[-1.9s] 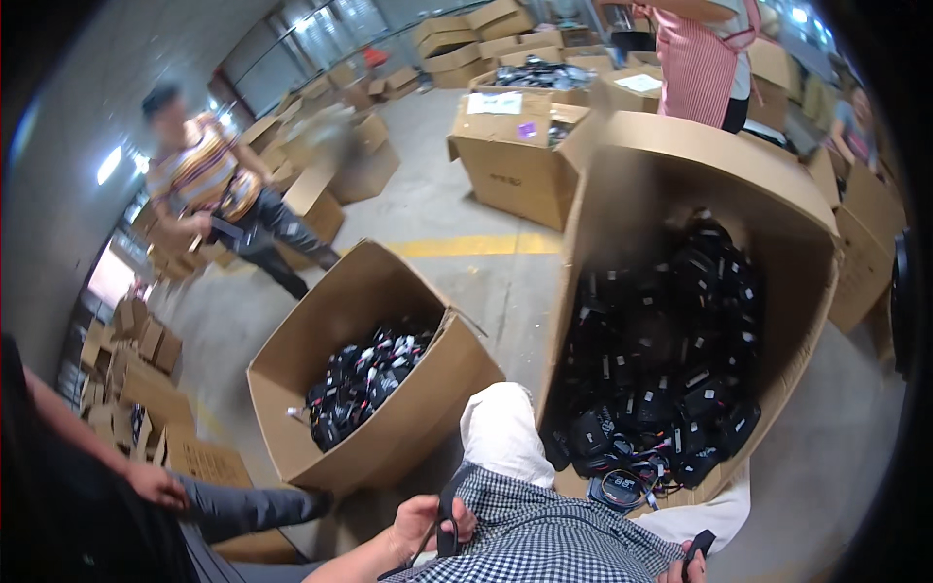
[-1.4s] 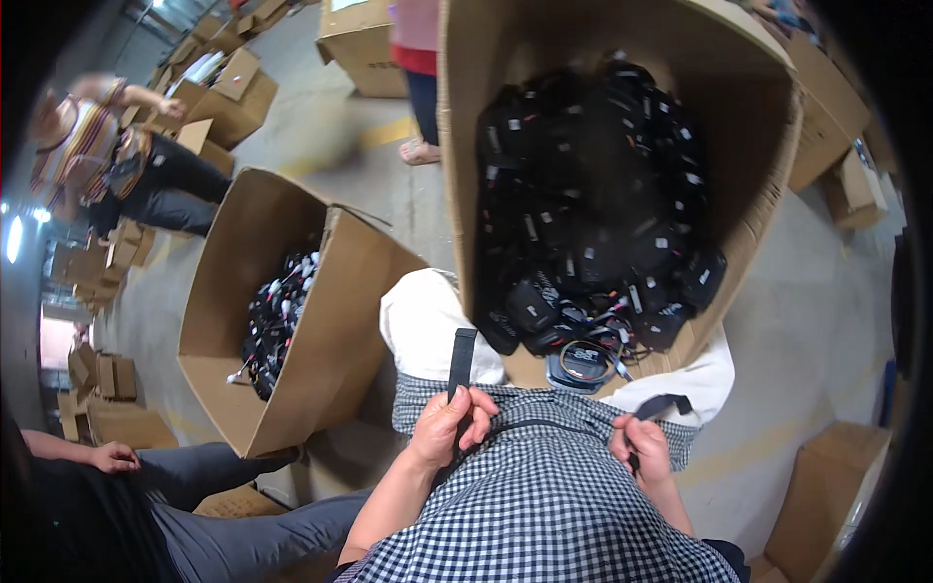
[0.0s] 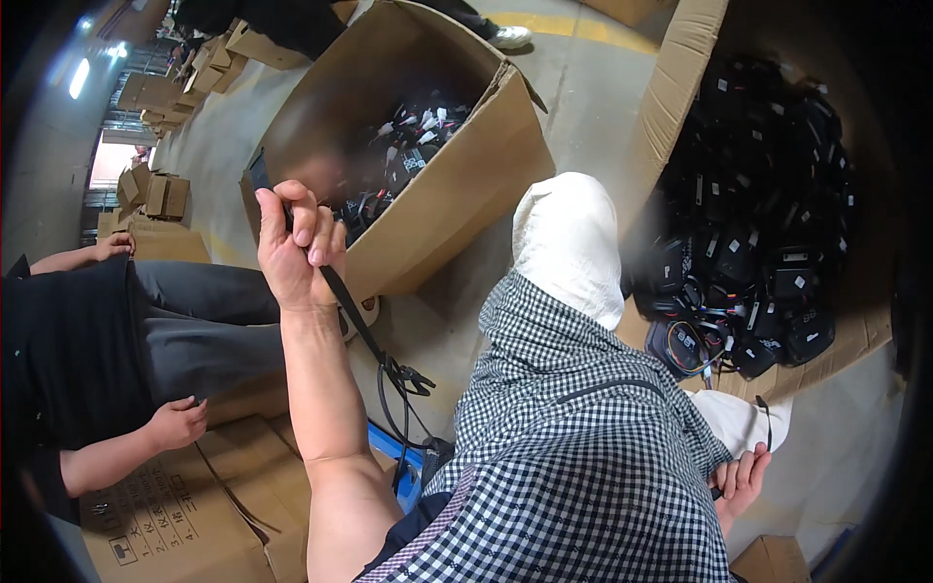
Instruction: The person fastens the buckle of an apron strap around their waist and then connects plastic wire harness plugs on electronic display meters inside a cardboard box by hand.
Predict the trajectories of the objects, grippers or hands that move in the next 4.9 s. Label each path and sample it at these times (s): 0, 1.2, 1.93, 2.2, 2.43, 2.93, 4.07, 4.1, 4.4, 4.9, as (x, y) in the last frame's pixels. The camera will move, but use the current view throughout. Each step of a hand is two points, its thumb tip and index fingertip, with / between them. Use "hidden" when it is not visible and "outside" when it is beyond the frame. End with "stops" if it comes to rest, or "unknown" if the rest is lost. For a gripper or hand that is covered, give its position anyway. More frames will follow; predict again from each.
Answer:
left hand: (259, 195)/(298, 186) (720, 337)/(710, 361) (615, 367)/(609, 376) (671, 406)/(666, 414) (683, 392)/(678, 415) (678, 397)/(672, 405) (634, 393)/(610, 402) (656, 387)/(625, 407) (678, 431)/(666, 426) (673, 397)/(663, 413)
right hand: (767, 457)/(758, 446) (643, 376)/(636, 387) (674, 323)/(648, 316) (707, 346)/(699, 304) (636, 343)/(643, 349) (683, 439)/(682, 433) (679, 433)/(679, 423) (682, 428)/(682, 418) (685, 411)/(689, 397) (679, 407)/(684, 376)

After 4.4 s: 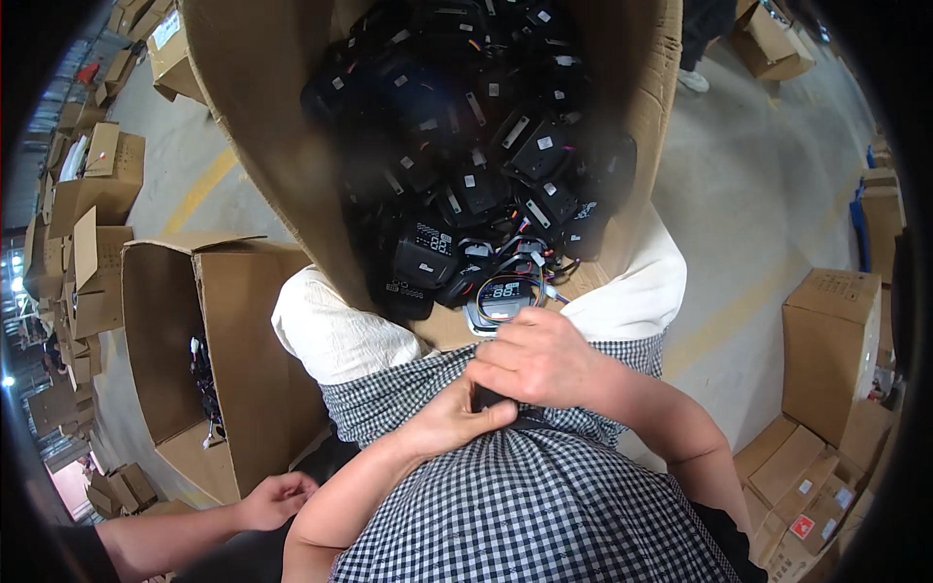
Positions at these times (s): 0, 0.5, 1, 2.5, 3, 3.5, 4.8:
left hand: (512, 394)/(511, 392) (487, 369)/(501, 383) (474, 371)/(485, 380) (263, 446)/(268, 452) (299, 468)/(289, 467) (363, 481)/(355, 492) (359, 458)/(329, 442)
right hand: (499, 376)/(486, 365) (506, 369)/(491, 339) (505, 410)/(500, 344) (712, 292)/(695, 289) (724, 287)/(707, 284) (706, 268)/(687, 267) (717, 296)/(702, 294)

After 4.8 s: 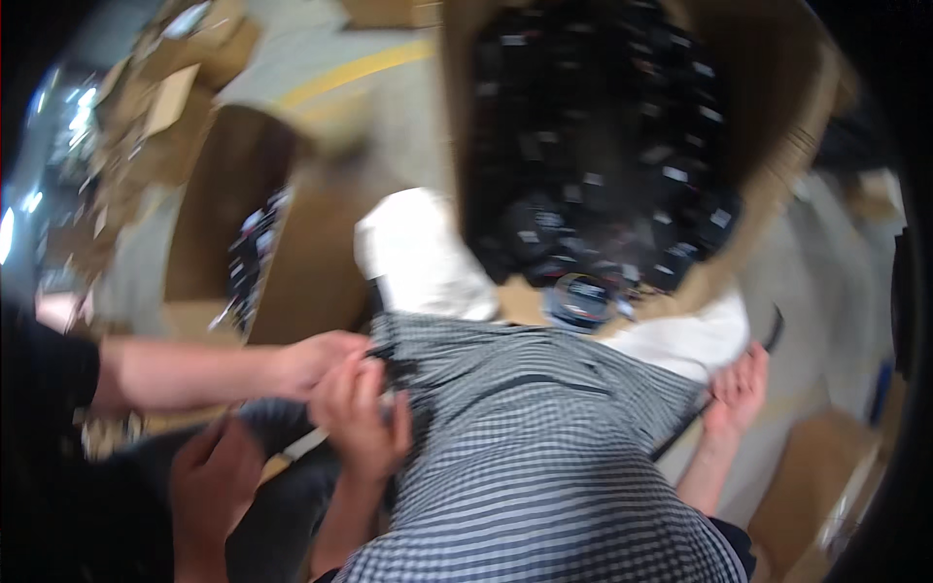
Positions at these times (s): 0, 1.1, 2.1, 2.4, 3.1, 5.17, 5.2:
left hand: (392, 394)/(373, 365) (640, 483)/(648, 469) (650, 448)/(654, 434) (644, 464)/(653, 447) (644, 494)/(668, 462) (645, 376)/(663, 365) (645, 368)/(661, 358)
right hand: (760, 355)/(750, 348) (810, 324)/(800, 321) (674, 416)/(670, 402) (629, 455)/(623, 433) (638, 462)/(652, 451) (688, 539)/(680, 530) (683, 543)/(675, 534)

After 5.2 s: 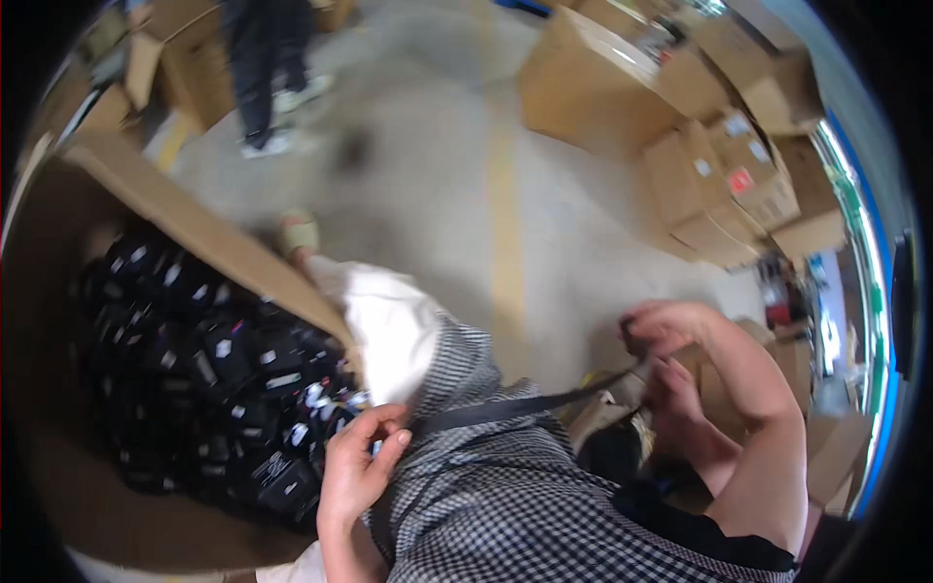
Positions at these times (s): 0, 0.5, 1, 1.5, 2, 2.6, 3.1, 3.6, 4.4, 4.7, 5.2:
black display meter with white plug: (283, 481) (283, 481) (283, 481) (286, 463) (342, 509) (337, 485) (334, 480) (331, 480) (332, 481) (294, 496) (325, 524)
multicolored test cable with white plug: (345, 436) (345, 436) (340, 432) (339, 448) (333, 462) (325, 463) (335, 465) (334, 462) (364, 420) (339, 438) (370, 464)
left hand: (406, 437)/(399, 413) (312, 479)/(301, 475) (324, 489)/(315, 489) (305, 493)/(291, 499) (277, 544)/(275, 501) (316, 512)/(310, 496) (363, 501)/(353, 503) (361, 504)/(345, 501) (334, 521)/(329, 521) (318, 515)/(308, 510) (363, 488)/(355, 481)
right hand: (636, 333)/(624, 337) (440, 380)/(432, 369) (347, 396)/(337, 385) (351, 408)/(336, 407) (346, 478)/(320, 474) (334, 466)/(312, 455) (359, 500)/(373, 502) (353, 485)/(367, 491) (343, 374)/(345, 381) (343, 416)/(345, 420) (378, 467)/(385, 472)

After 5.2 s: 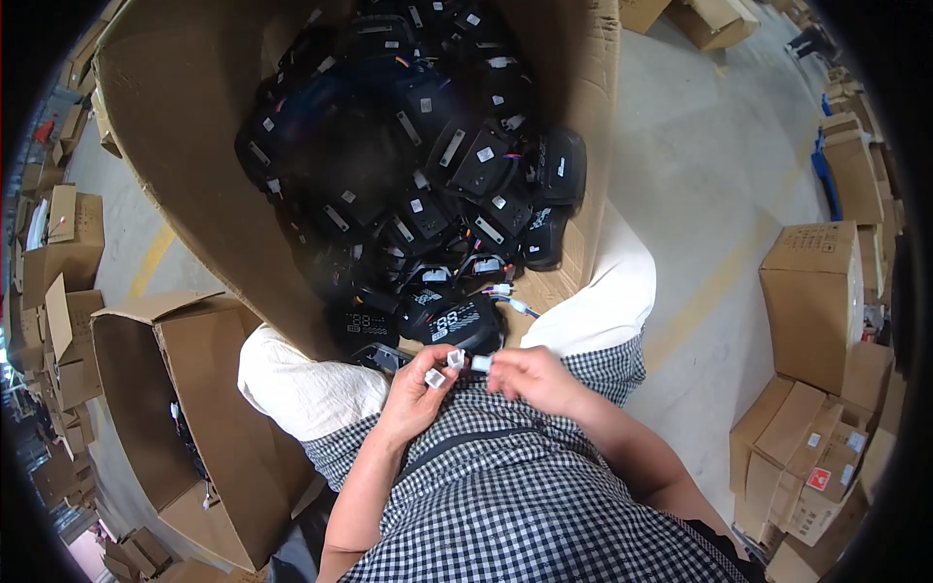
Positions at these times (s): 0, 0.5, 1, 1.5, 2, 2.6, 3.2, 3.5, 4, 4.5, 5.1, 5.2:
black display meter with white plug: (382, 359) (379, 338) (380, 344) (381, 349) hidden hidden (390, 352) (391, 354) (384, 374) (392, 348) (338, 349) (327, 348)
multicolored test cable with white plug: (485, 360) (478, 358) (482, 380) (498, 337) (495, 278) (480, 306) (464, 335) (467, 338) (473, 359) (450, 301) (497, 404) (516, 423)
black display meter with white plug: (461, 325) (457, 325) (463, 329) (452, 325) hidden hidden hidden hidden (399, 385) (406, 366) (350, 363) (340, 364)
black display meter with white plug: hidden hidden hidden hidden hidden (439, 287) (434, 303) (428, 311) (427, 338) (380, 329) (319, 324) (305, 322)
left hand: (457, 370)/(455, 357) (461, 376)/(455, 367) (465, 393)/(467, 372) (447, 368)/(442, 360) (384, 324)/(387, 315) (386, 332)/(379, 318) (448, 353)/(441, 340) (452, 379)/(442, 367) (451, 434)/(445, 415) (357, 377)/(349, 371) (292, 369)/(281, 356) (282, 377)/(271, 362)
right hand: (490, 370)/(485, 378) (476, 359)/(481, 378) (467, 384)/(471, 396) (495, 305)/(501, 312) (518, 255)/(517, 257) (473, 235)/(472, 242) (464, 349)/(472, 361) (467, 371)/(470, 388) (468, 423)/(475, 423) (470, 240)/(466, 253) (532, 330)/(535, 370) (587, 363)/(584, 403)

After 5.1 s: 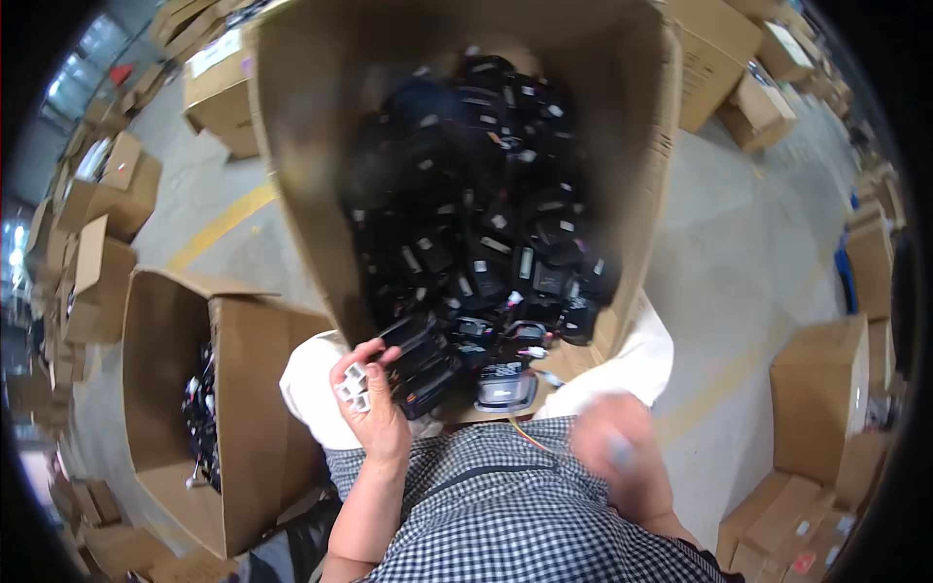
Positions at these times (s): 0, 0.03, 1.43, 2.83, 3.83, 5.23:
multicolored test cable with white plug: (542, 440) (558, 455) (559, 410) (521, 381) (565, 372) (536, 324)
black display meter with white plug: hidden hidden (510, 358) (480, 370) (472, 362) (472, 367)
black display meter with white plug: hidden hidden hidden hidden (531, 365) (447, 325)
left hand: (374, 370)/(364, 357) (365, 373)/(355, 358) (523, 326)/(515, 317) (491, 426)/(493, 411) (499, 405)/(500, 384) (394, 391)/(396, 356)
right hand: (585, 383)/(579, 418) (625, 413)/(614, 449) (610, 403)/(601, 417) (522, 403)/(522, 415) (503, 413)/(502, 409) (570, 267)/(570, 267)

